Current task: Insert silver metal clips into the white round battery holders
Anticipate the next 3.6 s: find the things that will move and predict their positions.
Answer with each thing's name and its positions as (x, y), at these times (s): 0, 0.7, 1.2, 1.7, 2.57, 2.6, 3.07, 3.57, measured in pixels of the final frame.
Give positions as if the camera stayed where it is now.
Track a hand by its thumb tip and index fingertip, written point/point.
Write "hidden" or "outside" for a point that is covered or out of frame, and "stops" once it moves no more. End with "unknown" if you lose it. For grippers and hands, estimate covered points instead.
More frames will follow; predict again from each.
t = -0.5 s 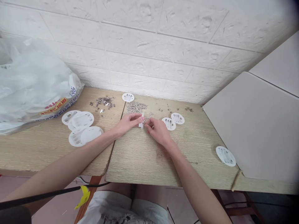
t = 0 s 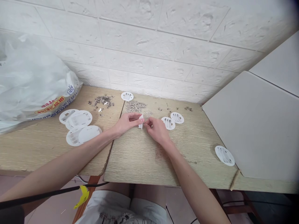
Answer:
white round battery holder: (141, 122) (141, 120) (137, 118) (137, 122) (137, 131) stops
thin metal screwdriver: (147, 123) (147, 124) (149, 112) (148, 118) (140, 121) (140, 121) (139, 123) (139, 123)
left hand: (145, 121)/(145, 115) (142, 116)/(145, 116) (139, 117)/(139, 111) (139, 119)/(139, 116) (137, 126)/(136, 126) stops
right hand: (146, 125)/(146, 127) (147, 125)/(146, 125) (141, 114)/(143, 115) (143, 117)/(143, 115) (140, 126)/(142, 126) stops

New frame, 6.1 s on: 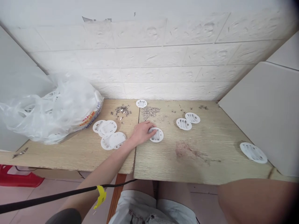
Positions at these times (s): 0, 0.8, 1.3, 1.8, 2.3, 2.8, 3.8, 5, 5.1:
white round battery holder: (156, 134) (156, 135) (156, 135) (156, 132) (155, 133) (154, 126) (158, 123) stops
thin metal screwdriver: hidden hidden hidden hidden (164, 116) (170, 113) (163, 115) stops
left hand: (156, 130)/(156, 129) (156, 130)/(156, 130) (153, 126)/(154, 126) (152, 123)/(153, 123) (152, 130)/(155, 123) (151, 123)/(154, 121) (158, 126)/(158, 116) (157, 117)/(157, 116) (156, 116)/(157, 117)

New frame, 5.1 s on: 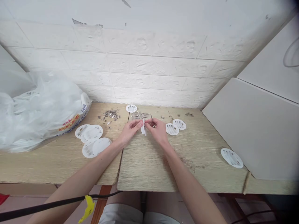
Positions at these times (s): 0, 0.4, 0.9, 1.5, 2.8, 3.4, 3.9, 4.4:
left hand: (144, 121)/(145, 123) (142, 121)/(145, 124) (144, 123)/(145, 124) (136, 116)/(142, 117) (143, 123)/(143, 126) (145, 127)/(143, 118) (147, 130)/(145, 118) (147, 131)/(145, 118)

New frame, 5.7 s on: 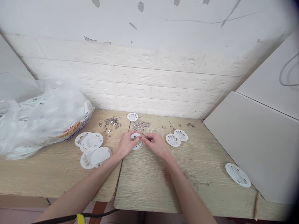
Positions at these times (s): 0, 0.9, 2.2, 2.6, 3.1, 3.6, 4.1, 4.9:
white round battery holder: (136, 141) (136, 141) (145, 141) stops
thin metal screwdriver: (145, 136) (144, 137) (151, 135) (150, 134) (151, 133) (151, 133) (151, 133) (150, 136)
left hand: (139, 137)/(141, 136) (140, 138)/(141, 137) (148, 144)/(150, 136) (148, 145)/(151, 137) (148, 144)/(151, 136) (149, 142)/(151, 136) (150, 144)/(152, 138) (148, 138)/(152, 138)
right hand: (142, 138)/(147, 145) (142, 139)/(142, 140) (147, 136)/(148, 140) stops

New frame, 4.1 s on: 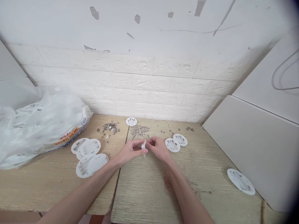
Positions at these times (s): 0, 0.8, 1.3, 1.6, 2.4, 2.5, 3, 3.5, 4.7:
white round battery holder: (144, 148) (143, 146) (142, 146) (140, 143) stops
left hand: (148, 151)/(151, 143) (146, 144)/(151, 143) (144, 140)/(148, 146) (141, 137)/(144, 141) (140, 136)/(144, 140) (141, 136)/(144, 140) (143, 140)/(146, 144) (141, 137)/(144, 142) (141, 137)/(145, 141)
right hand: (147, 144)/(147, 147) (147, 144)/(147, 146) (145, 143)/(146, 146) (149, 139)/(145, 140) (148, 143)/(144, 145) (148, 143)/(144, 146) (148, 143)/(146, 148) stops

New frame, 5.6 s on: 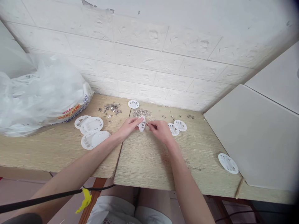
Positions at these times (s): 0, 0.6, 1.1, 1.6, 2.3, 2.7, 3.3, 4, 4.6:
white round battery holder: (142, 123) (142, 125) (142, 126) (143, 126) (142, 125) (138, 120) (137, 119) (139, 122) (140, 121)
left hand: (144, 119)/(146, 123) (146, 121)/(148, 126) (146, 123)/(147, 129) (147, 124)/(148, 128) (146, 122)/(146, 127) (137, 111)/(144, 115) (137, 110)/(143, 114) (142, 118)/(141, 126) (140, 115)/(144, 121)
right hand: (150, 125)/(148, 130) (150, 126)/(149, 130) (150, 126)/(147, 129) (149, 126)/(146, 129) (148, 125)/(145, 128) (147, 123)/(145, 127) (148, 123)/(145, 123) (149, 125)/(146, 129) (150, 124)/(150, 129)

